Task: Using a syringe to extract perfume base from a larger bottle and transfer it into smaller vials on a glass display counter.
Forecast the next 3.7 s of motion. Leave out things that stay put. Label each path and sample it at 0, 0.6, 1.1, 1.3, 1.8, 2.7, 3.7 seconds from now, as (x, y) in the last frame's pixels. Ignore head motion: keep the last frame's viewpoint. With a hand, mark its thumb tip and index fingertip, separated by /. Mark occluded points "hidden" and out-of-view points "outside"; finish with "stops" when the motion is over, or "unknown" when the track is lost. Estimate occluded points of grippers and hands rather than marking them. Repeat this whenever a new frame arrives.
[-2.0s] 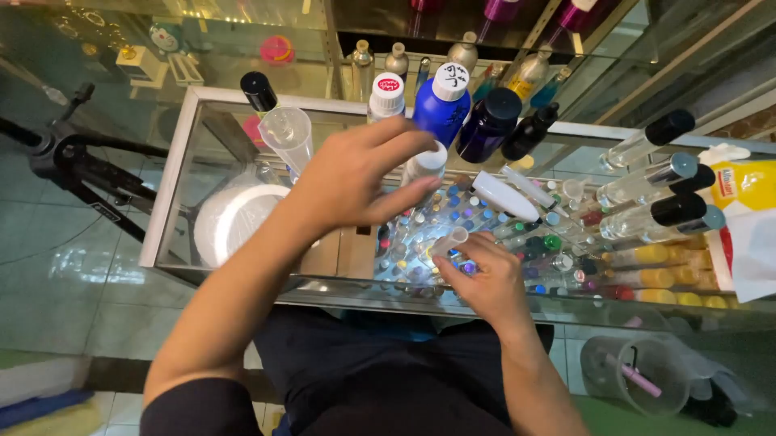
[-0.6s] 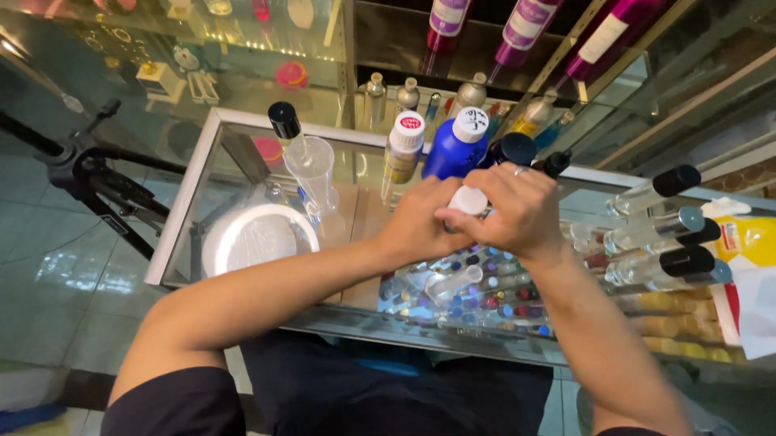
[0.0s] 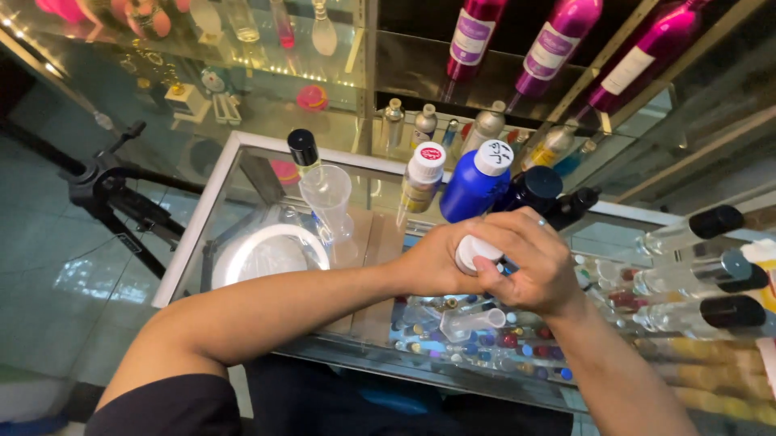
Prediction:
white screw cap: (480, 252) (487, 246) (490, 247) (488, 247) (486, 247) (485, 245) (523, 240)
right hand: (469, 256)/(467, 228) (465, 265)/(478, 217) (475, 269)/(480, 223) (471, 265)/(484, 222) (476, 266)/(486, 222) (467, 259)/(488, 211) (516, 238)/(511, 212)

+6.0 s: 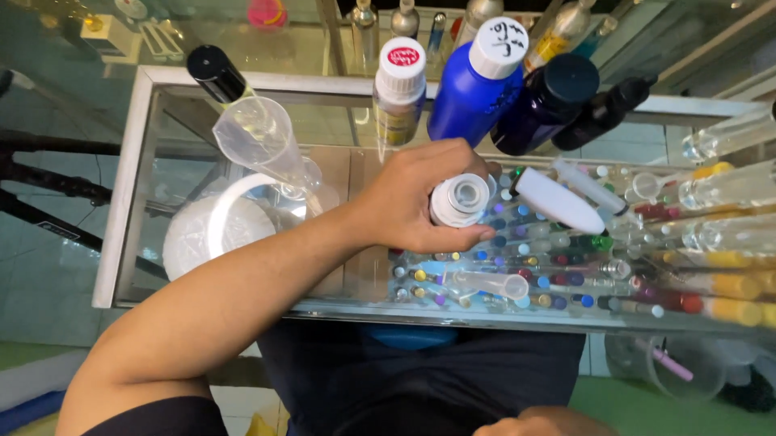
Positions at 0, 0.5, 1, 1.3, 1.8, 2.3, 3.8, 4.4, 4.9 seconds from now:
left hand: (496, 232)/(486, 189) (496, 232)/(487, 188) (492, 239)/(487, 191) (488, 248)/(485, 197) (486, 236)/(467, 195) (486, 235)/(471, 192) (492, 236)/(485, 186) (489, 234)/(485, 197) (489, 241)/(482, 200)

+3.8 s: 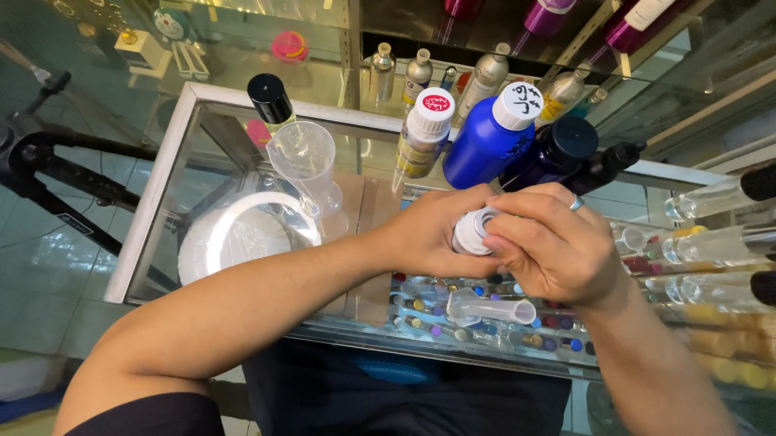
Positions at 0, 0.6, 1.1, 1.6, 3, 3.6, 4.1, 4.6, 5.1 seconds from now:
right hand: (487, 237)/(490, 229) (492, 242)/(494, 229) (494, 236)/(495, 231) (491, 237)/(491, 229) (500, 261)/(510, 257) (548, 235)/(545, 233) (547, 249)/(545, 220) (604, 235)/(605, 206) (592, 241)/(589, 207)

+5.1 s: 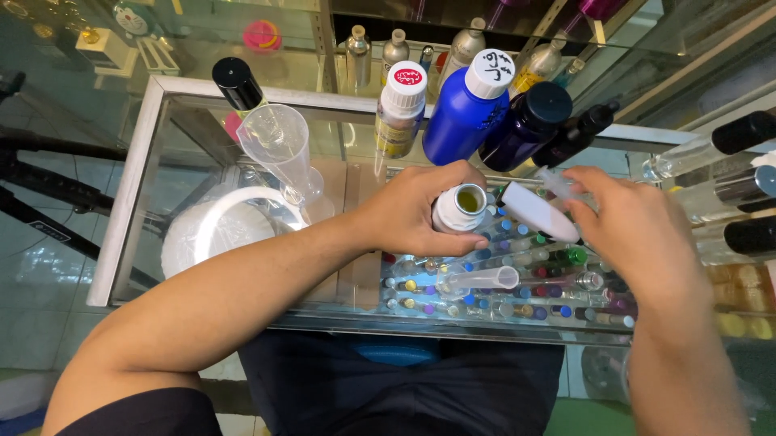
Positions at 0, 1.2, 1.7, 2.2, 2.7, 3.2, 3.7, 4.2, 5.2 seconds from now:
plastic syringe with long needle: (560, 187) hidden hidden (685, 212) (645, 129) (617, 138) (593, 140) (592, 138) (567, 150)

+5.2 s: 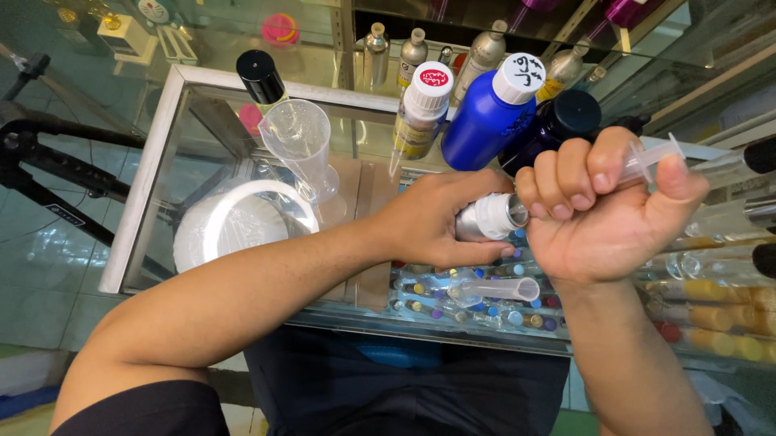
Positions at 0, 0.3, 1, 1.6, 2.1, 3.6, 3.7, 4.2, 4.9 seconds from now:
plastic syringe with long needle: (616, 171) (614, 170) (610, 171) (610, 174) (609, 169) (654, 141) (656, 149) (681, 139) (691, 136)
left hand: (511, 255)/(511, 207) (511, 255)/(513, 207) (510, 254)/(514, 206) (513, 256)/(515, 204) (512, 255)/(517, 201) (510, 248)/(510, 198) (510, 245)/(511, 200) (506, 245)/(510, 202) (506, 236)/(502, 203)
right hand: (668, 159)/(600, 194) (676, 156)/(599, 194) (692, 155)/(595, 195) (707, 157)/(598, 194) (710, 149)/(598, 188) (618, 168)/(622, 135) (632, 175)/(637, 135) (646, 153)/(658, 144) (684, 132)/(687, 126)

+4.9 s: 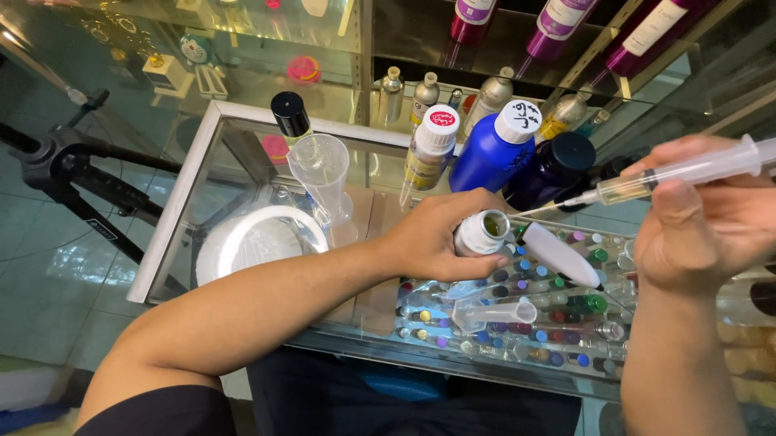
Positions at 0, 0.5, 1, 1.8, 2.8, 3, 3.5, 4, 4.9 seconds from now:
plastic syringe with long needle: (673, 177) (679, 163) (683, 162) (709, 182) (699, 186) (692, 187) (680, 187) stops
small clear plastic measuring cylinder: (497, 312) (497, 312) (497, 312) (497, 312) (487, 273) stops
left hand: (506, 263)/(502, 232) (504, 261)/(501, 220) (495, 265)/(504, 205) (511, 350)/(520, 267) (509, 285)/(493, 270) (508, 279)/(490, 269) (509, 280)/(492, 270) stops
right hand: (665, 173)/(670, 169) (710, 161)/(682, 157) (715, 153)/(696, 149) (756, 163)/(722, 157) (751, 177)/(715, 165) (740, 176)/(709, 166) (722, 177)/(685, 169) (716, 177)/(682, 171) (717, 176)/(679, 173)

